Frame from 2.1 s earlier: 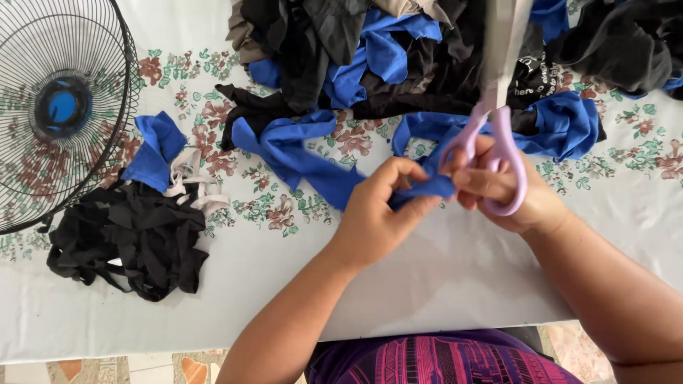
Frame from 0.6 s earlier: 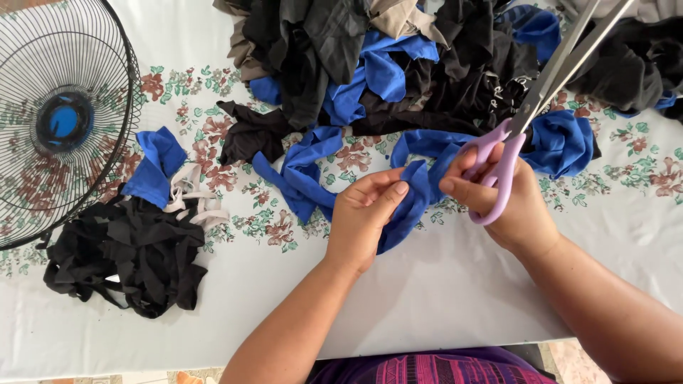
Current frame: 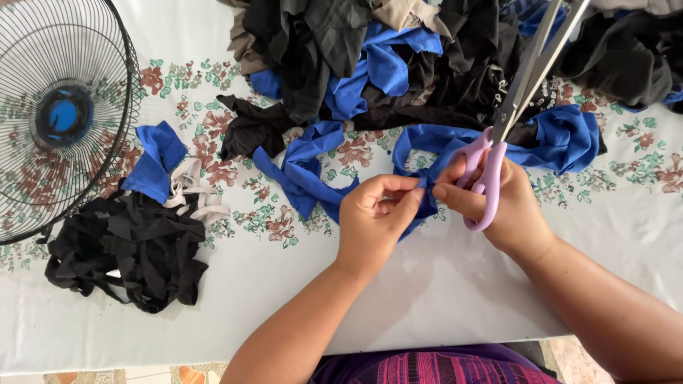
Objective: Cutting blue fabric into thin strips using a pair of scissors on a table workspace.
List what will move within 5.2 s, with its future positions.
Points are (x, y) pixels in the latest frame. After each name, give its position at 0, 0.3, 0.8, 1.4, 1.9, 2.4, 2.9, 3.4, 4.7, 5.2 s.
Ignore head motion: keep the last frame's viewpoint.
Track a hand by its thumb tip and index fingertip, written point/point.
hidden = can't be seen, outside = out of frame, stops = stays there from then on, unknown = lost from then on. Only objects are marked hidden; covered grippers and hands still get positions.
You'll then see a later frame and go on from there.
purple-handled scissors: (502, 126) (509, 129) (495, 139) (518, 138) (487, 176) (417, 177) (407, 181) (510, 66) (534, 33) (534, 33)
blue fabric strip: (320, 190) (319, 191) (320, 193) (324, 192) (322, 197) (349, 197) (355, 201) (356, 198) (310, 183) (316, 188)
long blue fabric strip: (523, 155) (523, 155) (523, 155) (523, 155) (523, 155) (523, 155) (523, 155) (523, 155) (497, 147) (502, 151)
left hand: (421, 194)/(421, 187) (425, 199)/(423, 188) (423, 201)/(419, 179) (426, 200)/(431, 193) (412, 194)/(421, 181) (357, 169)/(347, 153) (367, 169)/(333, 163) (352, 163)/(334, 149) (397, 173)/(394, 174) (418, 194)/(418, 183)
right hand: (439, 192)/(452, 181) (441, 193)/(455, 183) (442, 197)/(452, 183) (444, 197)/(461, 169) (432, 206)/(446, 194) (420, 224)/(438, 185) (414, 210)/(432, 202) (492, 134)/(517, 93) (450, 166)/(440, 168) (430, 180)/(432, 176)

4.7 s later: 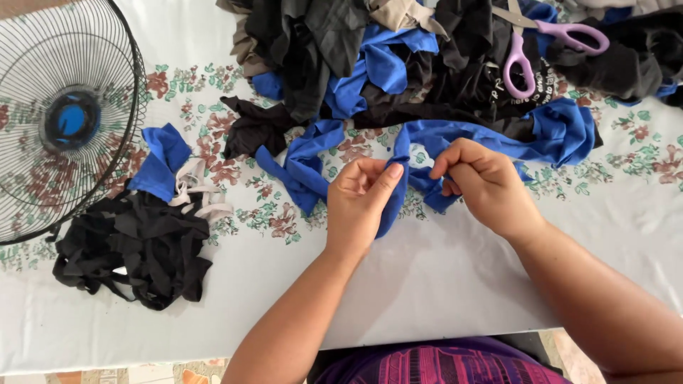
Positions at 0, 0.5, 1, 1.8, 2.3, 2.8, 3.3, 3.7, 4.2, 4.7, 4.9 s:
long blue fabric strip: (496, 142) (502, 145) (500, 143) (504, 144) (499, 143) (499, 142) (504, 138) (504, 141) (495, 139) (495, 141) (451, 131)
left hand: (400, 172)/(397, 173) (421, 191)/(420, 181) (416, 187)/(416, 183) (408, 183)/(389, 163) (408, 181)/(396, 159) (412, 184)/(402, 161) (424, 194)/(412, 178) (418, 190)/(404, 170) (404, 188)/(387, 184) (415, 195)/(401, 187) (416, 193)/(401, 188)
right hand: (452, 164)/(442, 166) (433, 178)/(435, 174) (436, 179)/(437, 179) (436, 180)/(440, 165) (430, 186)/(429, 175) (428, 190)/(434, 179) (432, 195)/(446, 188) (436, 196)/(433, 182) (437, 188)/(426, 184) (433, 191)/(427, 196) (463, 152)/(458, 161)

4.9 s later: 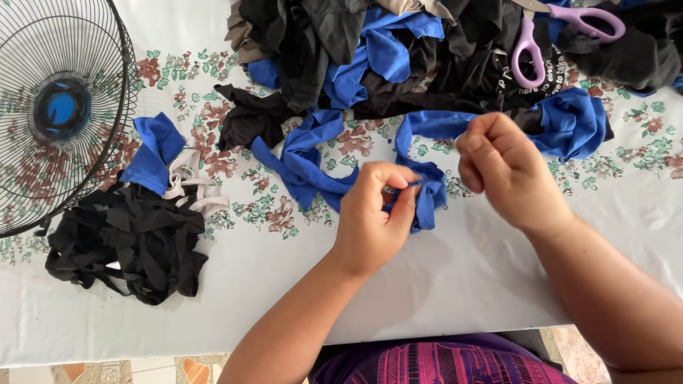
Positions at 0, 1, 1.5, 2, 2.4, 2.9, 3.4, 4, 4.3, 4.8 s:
blue fabric strip: (319, 179) (317, 180) (309, 175) (320, 170) (289, 173) (322, 188) (311, 184) stops
long blue fabric strip: (454, 125) (498, 134) (481, 131) (424, 161) (429, 190) (443, 122) (425, 139) (437, 186) (459, 191) (422, 200)
left hand: (414, 187)/(399, 182) (405, 186)/(401, 168) (409, 183)/(408, 177) (279, 144)/(260, 134) (388, 185)/(363, 134) (297, 131)/(279, 105) (322, 146)/(325, 130) (411, 189)/(422, 169) (424, 232)/(439, 228) (421, 181)/(418, 175)
right hand: (464, 143)/(459, 152) (420, 203)/(420, 196) (536, 106)/(525, 112) (456, 169)/(450, 152) (449, 207)/(436, 187) (563, 117)/(548, 121) (529, 146)/(502, 148) (459, 161)/(453, 201) (468, 153)/(455, 153) (424, 209)/(426, 133)

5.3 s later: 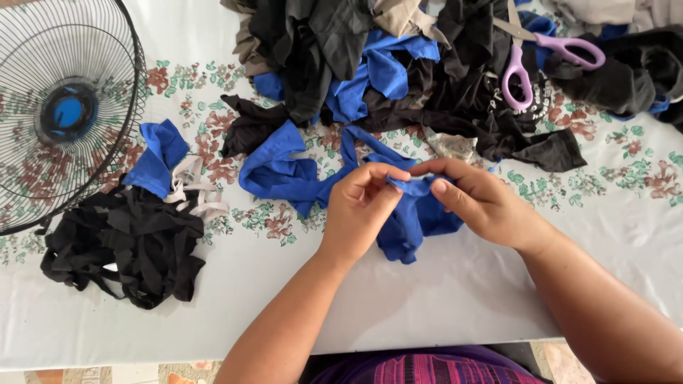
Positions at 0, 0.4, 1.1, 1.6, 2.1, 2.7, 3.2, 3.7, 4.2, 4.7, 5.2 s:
blue fabric strip: (309, 190) (313, 188) (313, 189) (313, 189) (311, 190) (312, 191) (313, 190) (312, 191) (314, 193) (298, 188) (292, 188)
long blue fabric strip: (418, 213) (427, 205) (413, 212) (421, 211) (419, 216) (412, 220) (412, 220) (427, 186) (429, 203) (434, 155) (478, 145)
left hand: (401, 188)/(405, 180) (399, 173)/(399, 179) (404, 174)/(402, 178) (408, 180)/(414, 178) (417, 193)/(420, 195) (405, 190)/(406, 183) (405, 195)/(405, 187) (403, 185)/(401, 181) (402, 195)/(399, 187) (374, 174)/(371, 167) (360, 165)/(360, 160)
right hand: (434, 184)/(421, 176) (449, 176)/(447, 159) (404, 221)/(402, 198) (430, 184)/(434, 179) (427, 193)/(425, 181) (432, 193)/(430, 186) (435, 201)/(426, 191) (530, 125)/(522, 130) (448, 186)/(445, 193) (483, 137)/(495, 122) (575, 119)/(568, 167)

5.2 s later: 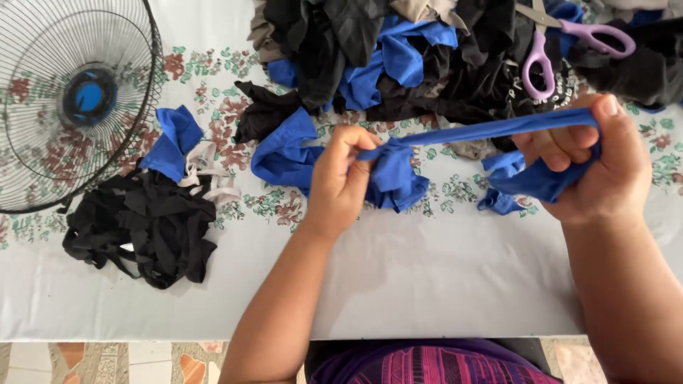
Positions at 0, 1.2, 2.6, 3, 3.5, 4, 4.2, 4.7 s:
blue fabric strip: (301, 171) (317, 171) (321, 171) (295, 164) (306, 169) (317, 177) stops
long blue fabric strip: (491, 129) (439, 170) (460, 183) (481, 151) (442, 169) stops
left hand: (370, 149)/(369, 144) (409, 165)/(405, 151) (446, 201)/(448, 159) (395, 161)/(382, 150) (426, 176)/(408, 166) (416, 183)/(406, 182) (421, 182)/(412, 173) (411, 174)/(410, 168)
right hand: (596, 101)/(585, 153) (445, 169)/(447, 174) (474, 178)/(468, 187) (567, 94)/(559, 127) (445, 177)/(452, 167) (435, 193)/(438, 187) (437, 195)/(435, 189) (444, 188)/(435, 180)

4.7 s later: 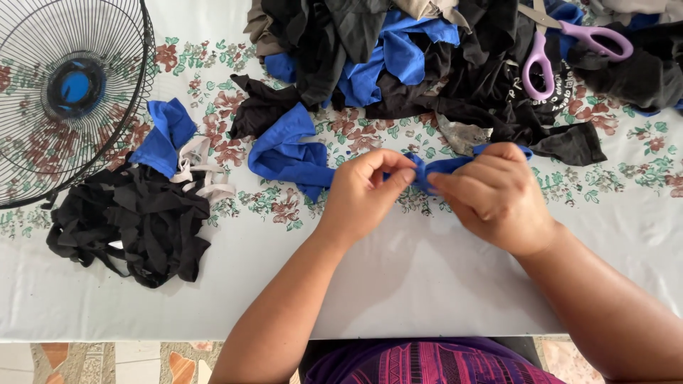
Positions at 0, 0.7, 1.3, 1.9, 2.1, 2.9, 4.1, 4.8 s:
blue fabric strip: (314, 176) (312, 175) (318, 177) (305, 172) (313, 177) (302, 168) (319, 177) (319, 177)
long blue fabric strip: (445, 167) (444, 173) (454, 172) (446, 176) (439, 166) (456, 175) (451, 182) (477, 174)
left hand: (411, 175)/(411, 169) (410, 162)/(402, 153) (423, 178)/(413, 172) (401, 168)/(393, 170) (425, 184)/(410, 150) (396, 157)/(390, 140) (435, 189)/(428, 142) (424, 185)/(416, 192)
right hand: (444, 190)/(436, 181) (436, 184)/(445, 153) (441, 175)/(441, 175) (462, 164)/(466, 126) (440, 185)/(438, 180) (477, 142)/(473, 150) (455, 174)/(445, 161) (525, 130)/(529, 155)

